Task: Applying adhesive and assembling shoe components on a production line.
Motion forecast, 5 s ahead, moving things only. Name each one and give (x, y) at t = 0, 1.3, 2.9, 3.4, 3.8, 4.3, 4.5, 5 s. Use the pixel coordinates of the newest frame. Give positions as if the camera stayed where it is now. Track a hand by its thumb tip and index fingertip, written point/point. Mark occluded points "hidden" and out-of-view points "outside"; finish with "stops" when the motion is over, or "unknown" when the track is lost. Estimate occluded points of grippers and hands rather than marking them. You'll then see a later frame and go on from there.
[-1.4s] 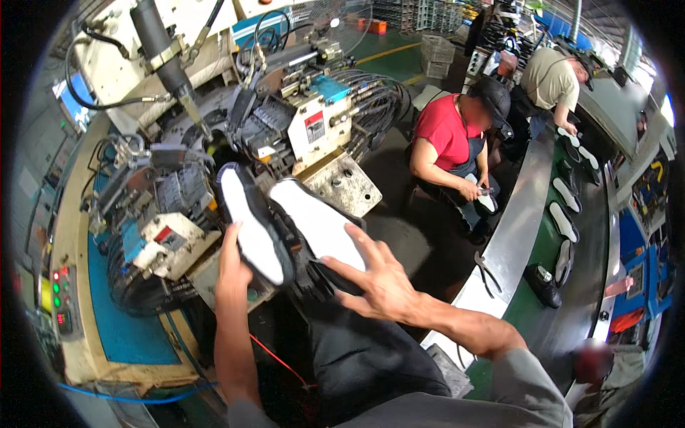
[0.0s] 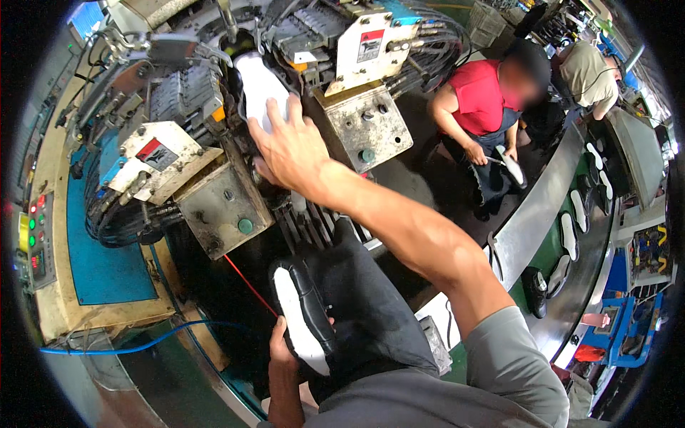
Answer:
black shoe with white insole: (302, 317) (317, 303) (384, 339) (404, 330) (399, 330) (396, 328) (391, 331) (264, 350)
silver lasting pliers: (449, 319) (449, 319) (449, 319) (444, 312) (418, 305) (452, 280) (401, 301) (400, 313)
left hand: (278, 316)/(309, 303) (295, 291)/(296, 269) (340, 357)/(324, 333) (380, 329)/(371, 293) (384, 327)/(370, 291) (378, 331)/(367, 294) (382, 328)/(368, 293) (261, 345)/(241, 326)
right hand: (261, 161)/(258, 117) (340, 298)/(330, 274) (434, 308)/(446, 287) (446, 311)/(434, 315) (415, 312)/(418, 314) (436, 296)/(438, 290) (416, 313)/(420, 308) (387, 320)/(390, 327)

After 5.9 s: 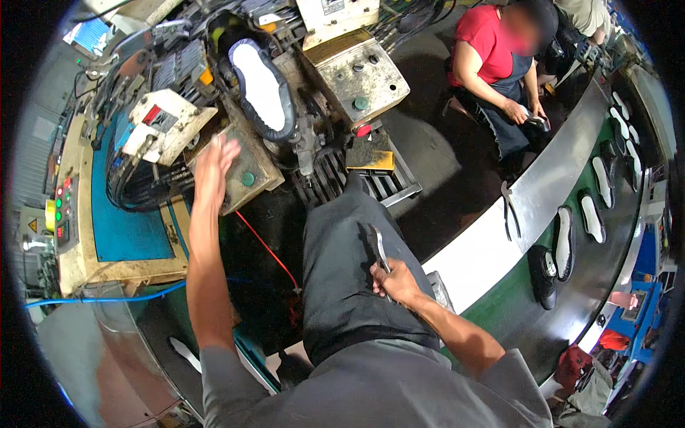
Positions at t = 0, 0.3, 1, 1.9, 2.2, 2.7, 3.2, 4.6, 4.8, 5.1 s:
black shoe with white insole: (262, 89) (248, 93) (354, 265) (383, 281) (380, 284) (386, 289) (386, 291) (201, 353) stops
silver lasting pliers: (379, 253) (382, 252) (436, 226) (405, 269) (402, 272) (411, 283) (428, 268) (424, 254) (483, 270) (471, 278)
left hand: (216, 137)/(225, 135) (238, 71)/(251, 78) (240, 292)/(264, 235) (385, 272)/(381, 237) (384, 274)/(379, 237) (389, 274)/(384, 244) (385, 267)/(377, 251) (209, 311)/(194, 302) (236, 286)/(227, 273) (313, 239)/(311, 221)
right hand: (372, 267)/(374, 278) (372, 264)/(373, 275) (422, 243)/(414, 232) (428, 287)/(424, 261) (428, 287)/(425, 260) (410, 297)/(420, 303) (414, 282)/(420, 286) (430, 254)/(425, 263) (441, 267)/(446, 266) (468, 285)/(476, 282)

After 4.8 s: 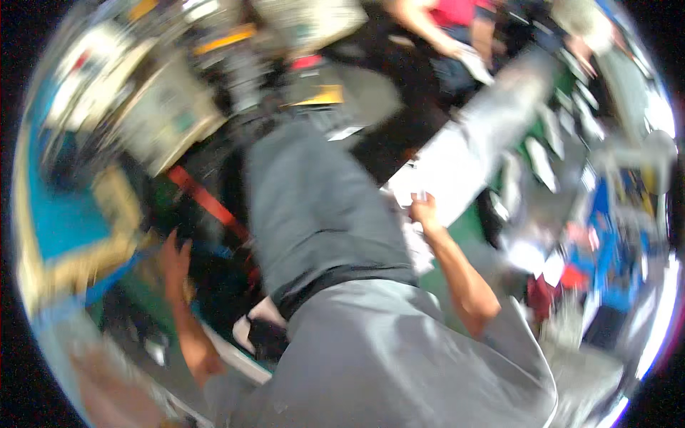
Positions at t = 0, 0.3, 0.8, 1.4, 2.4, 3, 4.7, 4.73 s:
silver lasting pliers: (414, 187) (406, 196) (400, 200) stops
black shoe with white insole: (492, 217) (492, 217) (481, 186) (509, 177) (327, 235) (326, 222) (345, 208) (343, 206)
left hand: (168, 282)/(154, 270) (229, 196)/(222, 178) (249, 197)/(246, 181) (387, 186)/(377, 159) (305, 246)/(297, 204) (283, 179)/(275, 156) (299, 187)/(288, 172) (300, 192)/(287, 176)
right hand: (369, 194)/(372, 194) (402, 205)/(409, 202) (453, 209)/(472, 192) (413, 190)/(407, 163) (337, 228)/(332, 194) (296, 210)/(298, 161) (310, 192)/(308, 156) (311, 197)/(311, 158)

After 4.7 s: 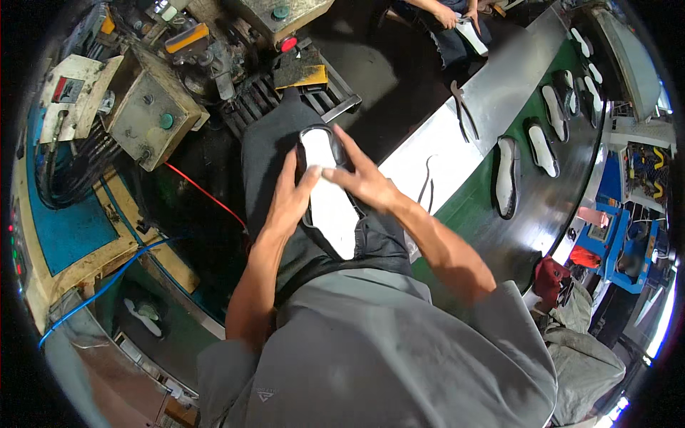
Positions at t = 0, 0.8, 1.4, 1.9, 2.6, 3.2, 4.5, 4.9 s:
black shoe with white insole: (329, 193) (228, 108) (153, 2) (152, 1) (152, 1) outside stops
black shoe with white insole: (506, 178) (506, 178) (506, 178) (506, 178) (506, 178) (506, 178) (506, 178) (489, 186)
left hand: (316, 166)/(307, 148) (244, 186)/(233, 120) (269, 161)/(253, 141) (268, 162)/(254, 141) (267, 110)/(256, 97) (246, 119)/(241, 105) (331, 171)/(342, 164) (329, 161)/(337, 159)
right hand: (325, 172)/(334, 131) (293, 196)/(241, 154) (176, 50)/(156, 20) (169, 44)/(151, 15) (176, 47)/(149, 23) (141, 16)/outside (483, 265)/(503, 265) (479, 194)/(505, 186)

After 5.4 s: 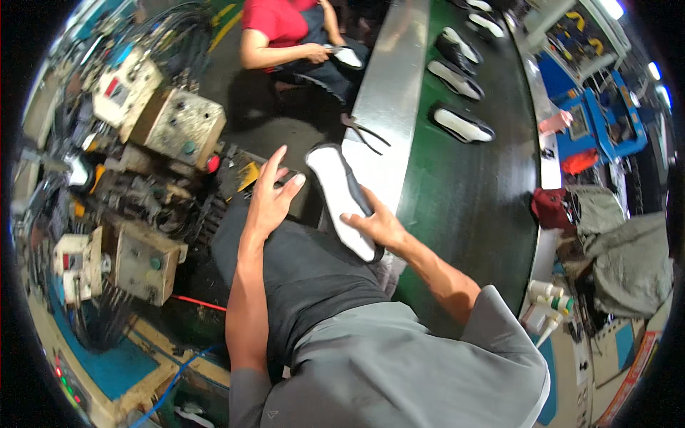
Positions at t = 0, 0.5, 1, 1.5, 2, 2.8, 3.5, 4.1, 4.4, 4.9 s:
black shoe with white insole: (77, 171) (77, 171) (77, 171) (77, 171) (77, 171) (77, 171) (107, 216) (194, 333) (197, 328) (218, 316)
black shoe with white insole: (344, 201) (269, 269) (269, 269) (273, 271) (245, 266) (242, 239) (123, 166) (102, 179) (102, 181) (98, 185)
left hand: (299, 178)/(284, 149) (229, 242)/(224, 226) (236, 240)/(235, 224) (239, 242)/(238, 228) (237, 231)/(234, 222) (144, 234)/(148, 234) (101, 230)/(118, 207) (200, 344)/(215, 317) (203, 335)/(218, 309) (223, 322)/(236, 304)
right hand: (343, 217)/(361, 187) (255, 240)/(252, 224) (258, 248)/(247, 219) (260, 247)/(259, 224) (313, 290)/(283, 278) (302, 275)/(277, 255) (194, 211)/(161, 195) (137, 208)/(114, 193) (135, 209)/(113, 194) (133, 211)/(109, 198)

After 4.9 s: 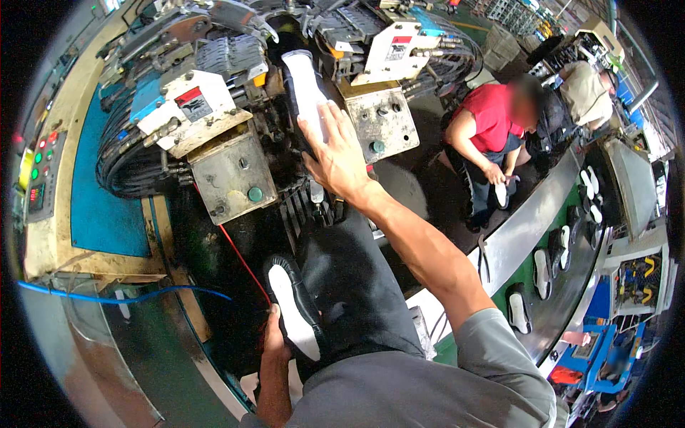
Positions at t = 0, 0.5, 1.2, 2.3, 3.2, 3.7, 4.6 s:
black shoe with white insole: (293, 308) (304, 286) (287, 250) (148, 345) hidden hidden hidden
black shoe with white insole: (306, 96) (288, 54) hidden (310, 69) (310, 69) (310, 69) hidden
black shoe with white insole: (518, 308) (518, 308) (518, 308) (518, 308) (508, 314) (495, 327) (381, 319)
left hand: (273, 305)/(294, 298) (283, 275)/(309, 276) (266, 238)/(296, 232) (165, 346)/(149, 346) (307, 263)/(306, 254) (361, 274)/(360, 263) (359, 279)/(357, 250)
right hand: (305, 155)/(299, 118) (280, 91)/(277, 58) (299, 143)/(304, 106) (347, 312)/(340, 303) (503, 344)/(522, 329) (483, 331)/(504, 324) (385, 324)/(387, 295)

